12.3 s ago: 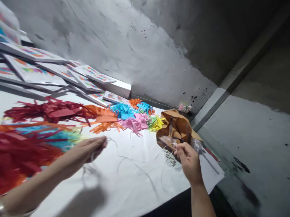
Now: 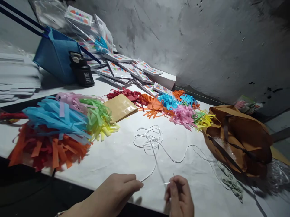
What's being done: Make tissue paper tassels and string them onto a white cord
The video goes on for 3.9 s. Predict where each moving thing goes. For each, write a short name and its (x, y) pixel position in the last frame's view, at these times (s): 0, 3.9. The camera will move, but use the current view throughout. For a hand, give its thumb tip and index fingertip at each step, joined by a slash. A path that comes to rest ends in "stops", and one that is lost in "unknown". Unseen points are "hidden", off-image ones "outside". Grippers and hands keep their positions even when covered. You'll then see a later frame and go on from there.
white cord: (152, 142) (185, 159)
green tissue paper tassel: (96, 112) (139, 196)
left hand: (132, 186)/(142, 191) (137, 190)/(147, 189)
right hand: (172, 180)/(170, 182) (183, 186)/(177, 184)

